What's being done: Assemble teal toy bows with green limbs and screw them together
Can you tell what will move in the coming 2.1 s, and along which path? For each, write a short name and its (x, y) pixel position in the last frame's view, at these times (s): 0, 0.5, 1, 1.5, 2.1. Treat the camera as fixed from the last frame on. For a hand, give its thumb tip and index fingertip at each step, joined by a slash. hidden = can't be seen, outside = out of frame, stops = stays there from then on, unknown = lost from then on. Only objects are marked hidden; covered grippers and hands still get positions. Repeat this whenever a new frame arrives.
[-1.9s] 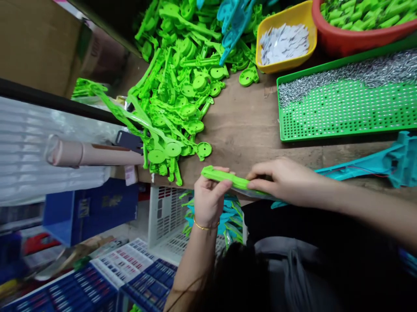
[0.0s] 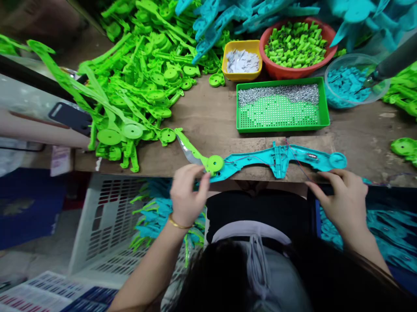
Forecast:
teal bow body with wires: (279, 159) (278, 160) (277, 158) (278, 165) (280, 168)
left hand: (210, 177)/(207, 170) (261, 164)/(264, 158) (264, 156)/(262, 159) (264, 164)/(263, 166) (259, 169)/(260, 165)
right hand: (310, 185)/(317, 177) (319, 180)/(316, 178) (362, 161)/(362, 158) (268, 173)/(269, 171) (306, 180)/(302, 179)

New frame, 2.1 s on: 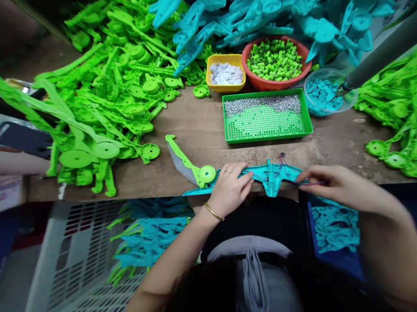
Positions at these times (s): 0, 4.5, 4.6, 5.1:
teal bow body with wires: (272, 176) (249, 169) stops
left hand: (252, 180)/(253, 176) outside outside outside
right hand: (299, 189)/(294, 187) (389, 168)/(379, 167) (383, 157)/(376, 158) (409, 195)/(400, 195)

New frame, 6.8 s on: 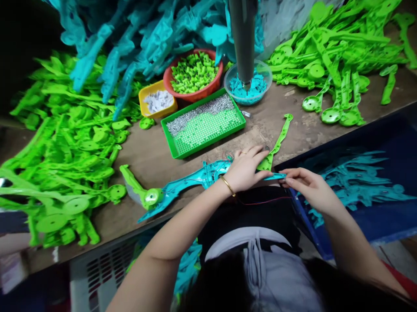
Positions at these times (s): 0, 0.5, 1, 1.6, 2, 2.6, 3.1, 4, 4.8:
green bow limb half shell: (276, 146) (289, 131) (289, 131) (287, 133) (286, 134) stops
left hand: (272, 174)/(270, 153) (293, 142)/(299, 153) (288, 141)/(289, 142) (286, 137)/(286, 141) (282, 144)/(282, 145) (281, 146)/(283, 147) (281, 145)/(284, 146) (273, 148)/(278, 139) (278, 148)/(279, 151)
right hand: (286, 179)/(285, 180) (295, 157)/(299, 154) (295, 154)/(300, 142) (294, 129)/(294, 129) (291, 128)/(292, 130) (290, 130)/(290, 131) (289, 130)/(291, 130) (293, 142)/(287, 133) (285, 152)/(280, 145)

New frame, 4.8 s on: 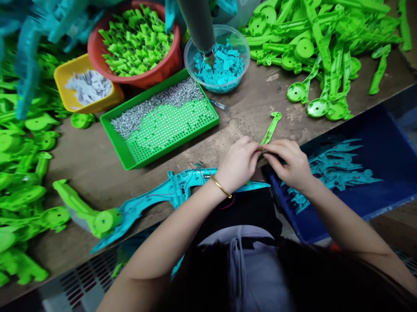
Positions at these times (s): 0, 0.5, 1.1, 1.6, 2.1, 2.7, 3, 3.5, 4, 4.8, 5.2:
green bow limb half shell: (267, 139) (262, 144) (259, 145) (257, 145) (257, 146) (262, 143) (262, 144) (262, 140) (262, 141) (255, 152) (256, 149)
left hand: (259, 152)/(261, 154) (253, 158)/(255, 157) (250, 165)/(253, 159) (249, 165)/(253, 159) (249, 165)/(253, 158) (251, 165)/(256, 154) (250, 166)/(256, 156) (260, 165)/(261, 147) (259, 166)/(261, 149) (238, 182)/(235, 173) (245, 170)/(241, 169)
right hand: (267, 156)/(262, 149) (260, 160)/(258, 158) (257, 156)/(258, 159) (255, 155)/(258, 160) (262, 166)/(253, 157) (267, 150)/(261, 145) (264, 145)/(263, 143) (270, 149)/(263, 142) (268, 151)/(264, 144) (259, 163)/(254, 158) (255, 165)/(248, 159)

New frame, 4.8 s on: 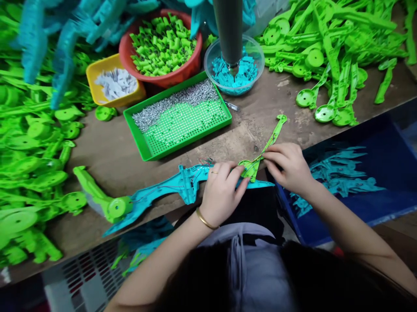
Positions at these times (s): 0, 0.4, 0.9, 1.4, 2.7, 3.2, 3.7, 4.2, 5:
green bow limb half shell: (265, 151) (266, 148) (267, 147) (266, 147) (264, 151) (265, 149) (267, 151) (267, 152) (259, 140)
left hand: (247, 178)/(244, 169) (254, 168)/(249, 167) (255, 167)/(255, 169) (255, 170)/(261, 166) (218, 178)/(228, 173) (216, 176)/(226, 170) (212, 171)/(223, 175) (217, 176)/(225, 176) (218, 181)/(221, 169)
right hand: (268, 162)/(263, 157) (263, 163)/(257, 158) (262, 163)/(257, 161) (262, 161)/(258, 161) (258, 162)/(261, 159) (239, 179)/(241, 170) (230, 176)/(228, 173) (225, 193)/(228, 176) (226, 178)/(223, 160)

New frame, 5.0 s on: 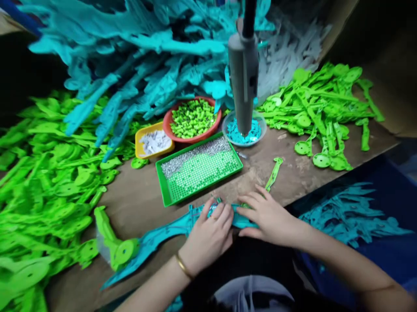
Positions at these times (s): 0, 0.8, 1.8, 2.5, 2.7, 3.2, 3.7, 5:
green bow limb half shell: (268, 185) (264, 195) (264, 195) (264, 195) (264, 195) (265, 194) (264, 192) (263, 189)
translucent plastic blade insert: hidden hidden (247, 193) (291, 173) (300, 176) (281, 193) (277, 189) (274, 188)
left hand: (233, 227)/(236, 214) (239, 226)/(238, 206) (240, 210)/(240, 211) (239, 219)/(242, 213) (251, 223)/(248, 211) (269, 231)/(255, 203) (264, 223)/(254, 203) (262, 224)/(262, 206)

